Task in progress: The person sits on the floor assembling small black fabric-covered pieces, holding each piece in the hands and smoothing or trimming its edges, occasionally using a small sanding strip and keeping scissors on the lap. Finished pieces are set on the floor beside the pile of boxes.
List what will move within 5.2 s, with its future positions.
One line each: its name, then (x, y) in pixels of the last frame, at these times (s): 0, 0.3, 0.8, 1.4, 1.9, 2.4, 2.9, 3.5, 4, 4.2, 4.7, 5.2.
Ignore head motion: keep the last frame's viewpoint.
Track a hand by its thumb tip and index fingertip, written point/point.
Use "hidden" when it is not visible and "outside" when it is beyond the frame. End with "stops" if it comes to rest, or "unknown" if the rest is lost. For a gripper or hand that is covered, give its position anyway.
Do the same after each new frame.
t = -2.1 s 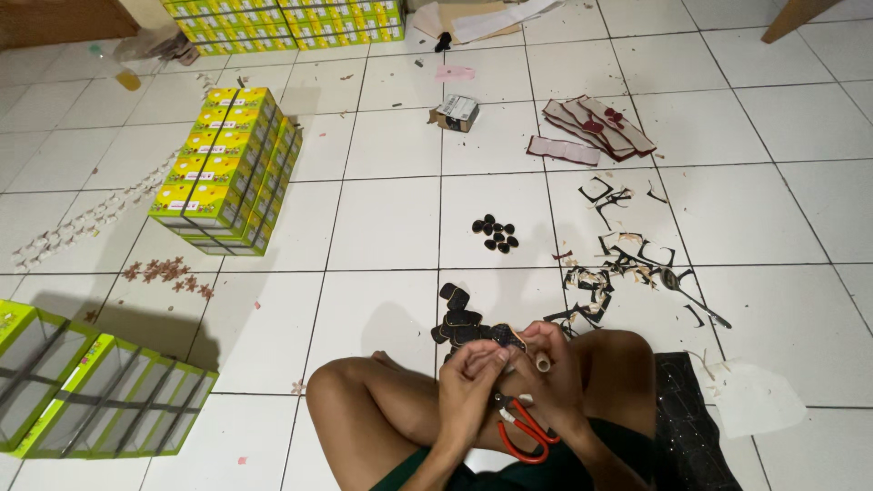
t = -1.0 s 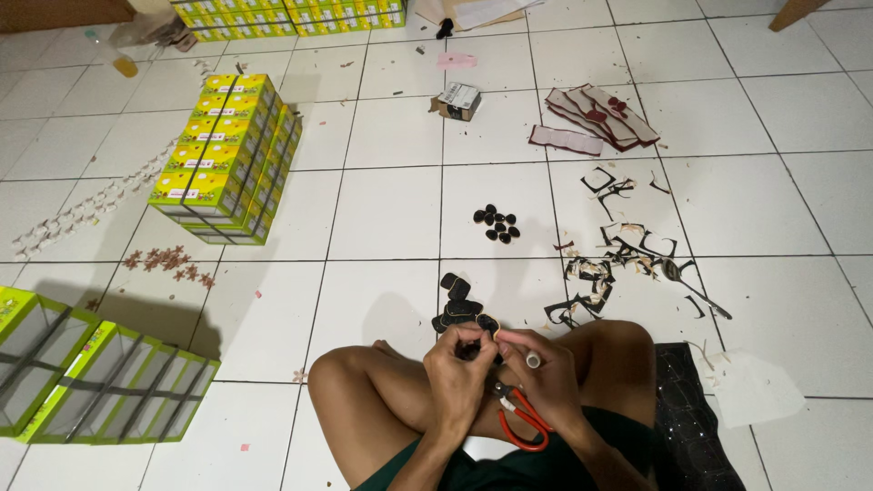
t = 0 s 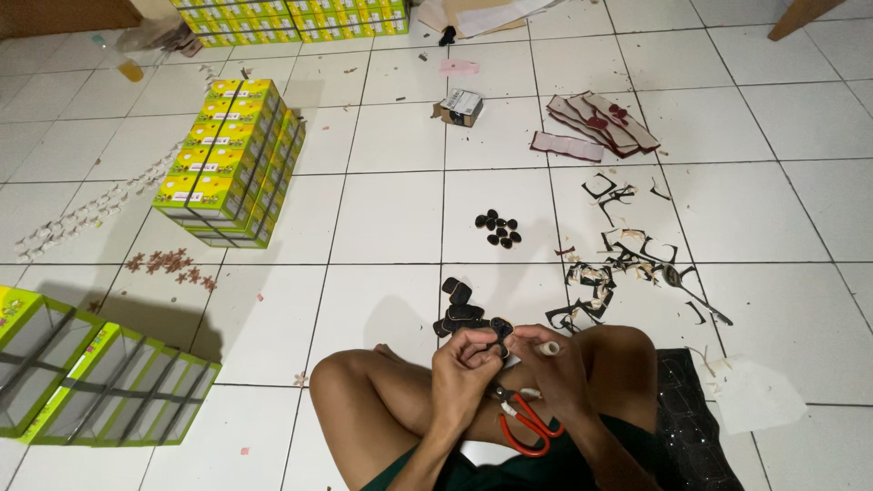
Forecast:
black fabric bow with tan backing: (494, 337) (504, 341) (502, 358) (516, 362) (516, 376) (510, 339) (490, 326) (474, 313) (529, 359) (512, 338) (507, 337) (496, 330)
white thread spool: (547, 349) (550, 349) (542, 374) (554, 380) (578, 346) (555, 388) (550, 370) (564, 387) (561, 333) (559, 382) (550, 385) (556, 359)
left hand: (499, 354)/(496, 339) (505, 354)/(502, 346) (503, 363)/(495, 352) (516, 369)/(506, 354) (518, 387)/(517, 375) (520, 348)/(510, 329) (485, 321)/(492, 318) (466, 309)/(477, 311) (524, 362)/(524, 349) (516, 345)/(510, 330) (514, 345)/(508, 331) (482, 330)/(498, 328)
right hand: (514, 341)/(510, 334) (518, 346)/(513, 339) (510, 369)/(507, 340) (519, 371)/(524, 350) (542, 344)/(533, 331) (525, 374)/(526, 360) (516, 358)/(511, 350) (526, 366)/(524, 351) (531, 349)/(530, 330) (528, 378)/(531, 379) (526, 377)/(523, 366) (520, 347)/(511, 332)

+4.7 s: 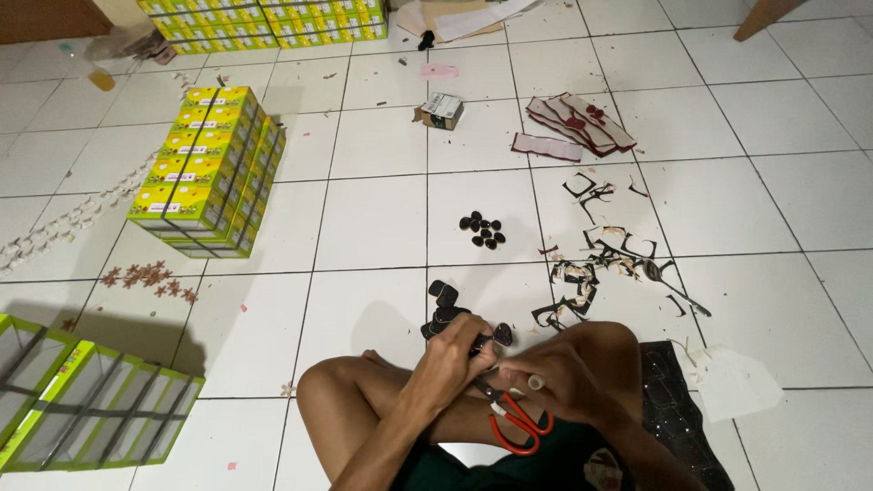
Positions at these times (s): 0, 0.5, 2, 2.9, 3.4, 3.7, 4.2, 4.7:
black fabric bow with tan backing: (491, 338) (480, 331) (493, 337) (482, 331) (481, 323) (486, 336) stops
white thread spool: (535, 383) (540, 358) (521, 340) (512, 341) (568, 356) (521, 360) (536, 334) (531, 351)
left hand: (498, 345)/(491, 332) (466, 332)/(482, 329) (498, 346)/(487, 300) (484, 343)/(464, 299) (486, 332)/(470, 322) (489, 343)/(481, 342) (481, 337)/(498, 331) (485, 345)/(478, 334)
right hand: (511, 377)/(507, 366) (504, 347)/(495, 333) (507, 356)/(516, 320) (512, 357)/(504, 330) (549, 343)/(531, 340) (500, 350)/(498, 350) (503, 325)/(501, 315) (499, 341)/(501, 329)

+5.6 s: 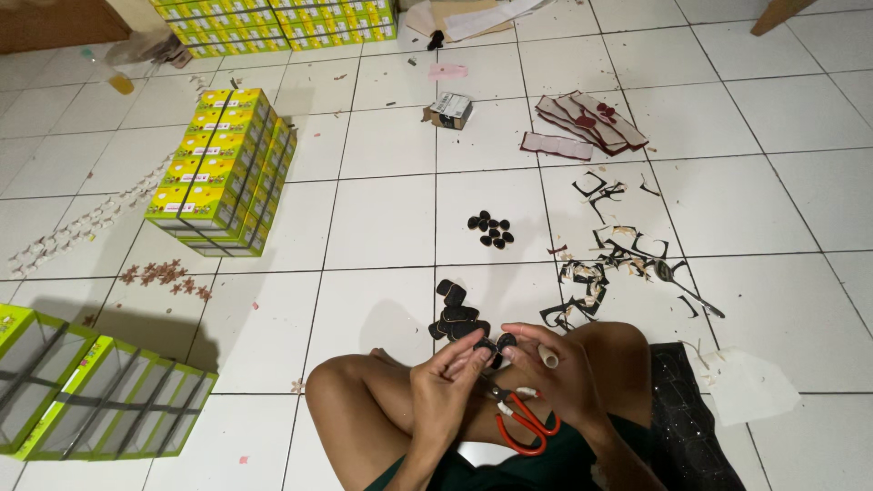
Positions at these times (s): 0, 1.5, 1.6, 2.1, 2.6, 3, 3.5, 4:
black fabric bow with tan backing: (496, 348) (486, 332) (486, 330) (483, 335) stops
white thread spool: (548, 359) (518, 342) (517, 336) (511, 343) (510, 348) (514, 346) (516, 347) (514, 354)
left hand: (484, 355)/(479, 333) (486, 326)/(491, 320) (479, 318)/(489, 319) (485, 326)/(490, 324) (492, 337)/(494, 340) (495, 337)/(498, 335) (496, 337)/(500, 338) (479, 320)/(481, 320)
right hand: (509, 354)/(504, 330) (485, 326)/(485, 319) (485, 320)/(485, 311) (484, 326)/(482, 314) (484, 334)/(478, 319) (485, 329)/(480, 320) (487, 330)/(482, 319) (482, 341)/(483, 323)

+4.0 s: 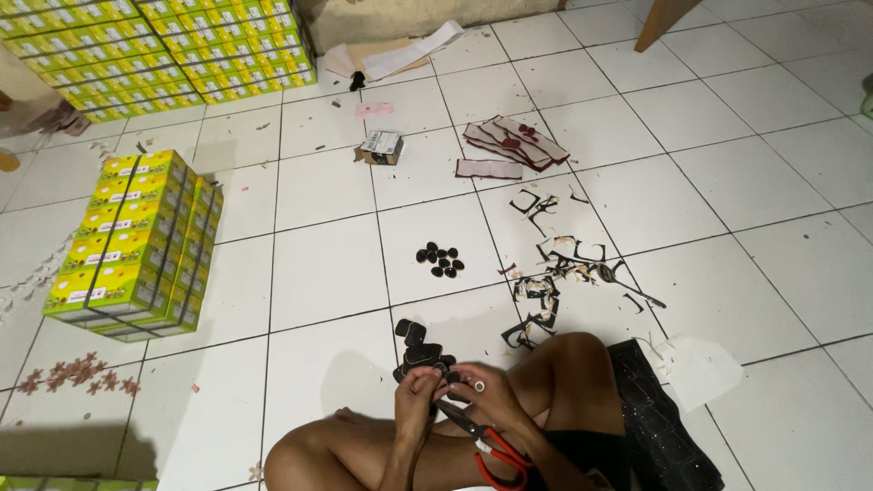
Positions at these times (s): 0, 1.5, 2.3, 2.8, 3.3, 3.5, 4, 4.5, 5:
black fabric bow with tan backing: (446, 374) (459, 363) (430, 286) (422, 264) stops
white thread spool: (479, 386) (489, 364) (506, 318) (492, 318) (479, 320) (478, 330) (471, 359) (470, 370) (474, 368)
left hand: (439, 359)/(441, 357) (469, 362)/(461, 350) (442, 264)/(440, 262) (426, 245)/(423, 240) (405, 347)/(406, 343) (412, 359)/(412, 354) (420, 382)/(422, 376) (428, 385)/(430, 379) (463, 400)/(430, 375)
right hand: (445, 380)/(443, 360) (458, 358)/(454, 347) (478, 301)/(472, 301) (463, 304)/(461, 310) (454, 312)/(453, 321) (446, 320)/(452, 335) (438, 356)/(455, 361) (439, 369)/(454, 368) (445, 365)/(458, 366)

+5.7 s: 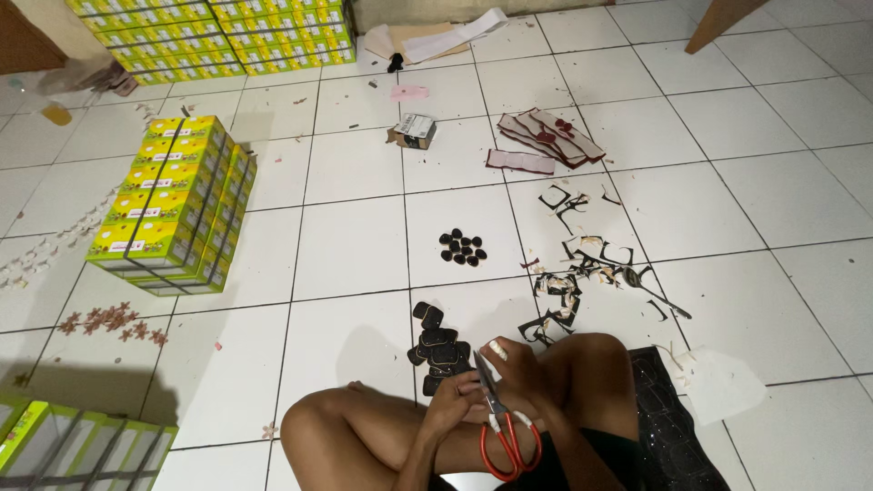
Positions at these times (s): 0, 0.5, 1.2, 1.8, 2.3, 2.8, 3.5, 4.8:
black fabric bow with tan backing: hidden hidden (436, 348) (449, 352) (478, 362) (478, 367) (472, 369) (469, 368)
white thread spool: (498, 351) (498, 349) (503, 348) (532, 313) (517, 372) (531, 381) (533, 377) (520, 380)
left hand: (496, 382)/(500, 367) (495, 383)/(495, 379) (447, 340)/(436, 334) (446, 364)/(444, 349) (472, 383)/(472, 361) (470, 386)/(466, 371) (466, 376)/(441, 347) (469, 379)/(467, 374)
right hand: (476, 343)/(478, 345) (475, 341)/(479, 342) (476, 340)/(478, 341) (510, 309)/(504, 299) (491, 383)/(482, 359) (494, 381)/(489, 366) (490, 374)/(492, 367) (484, 375)/(478, 373)

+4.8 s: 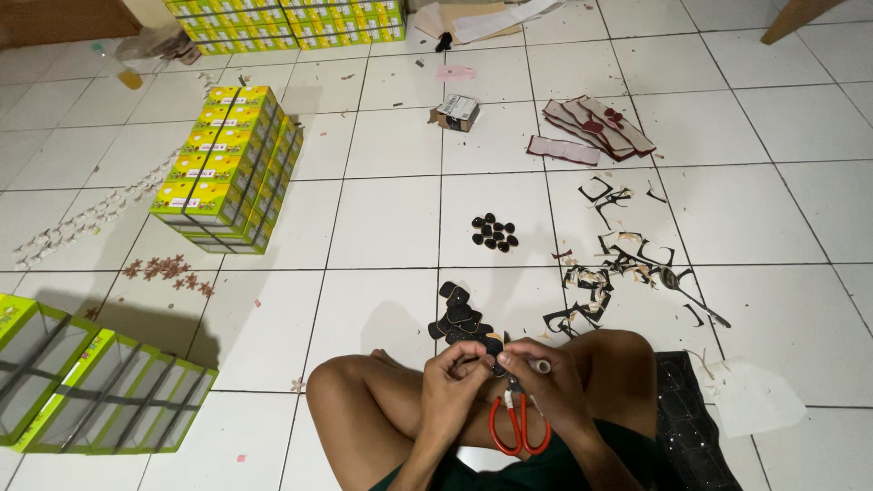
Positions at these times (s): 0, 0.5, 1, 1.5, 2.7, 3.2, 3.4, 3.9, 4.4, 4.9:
black fabric bow with tan backing: (491, 348) (482, 341) (483, 346) (488, 338) (503, 338) (512, 341) (509, 347) (505, 334) (491, 338) (485, 336)
white thread spool: (542, 366) (530, 379) (534, 360) (541, 348) (536, 354) (555, 355) (557, 352) (551, 349) (544, 353) (542, 359)
left hand: (490, 359)/(488, 353) (482, 345)/(474, 341) (487, 350)/(479, 344) (491, 348)/(489, 346) (499, 345)/(491, 335) (503, 350)/(502, 335) (499, 362)/(504, 344) (503, 347)/(501, 341) (493, 349)/(488, 343) (489, 341)/(480, 335)
right hand: (506, 356)/(500, 354) (499, 358)/(496, 340) (502, 350)/(496, 345) (506, 347)/(502, 342) (511, 353)/(510, 319) (520, 353)/(519, 330) (524, 349)/(514, 331) (514, 342)/(527, 330) (504, 345)/(506, 337) (503, 348)/(500, 338)

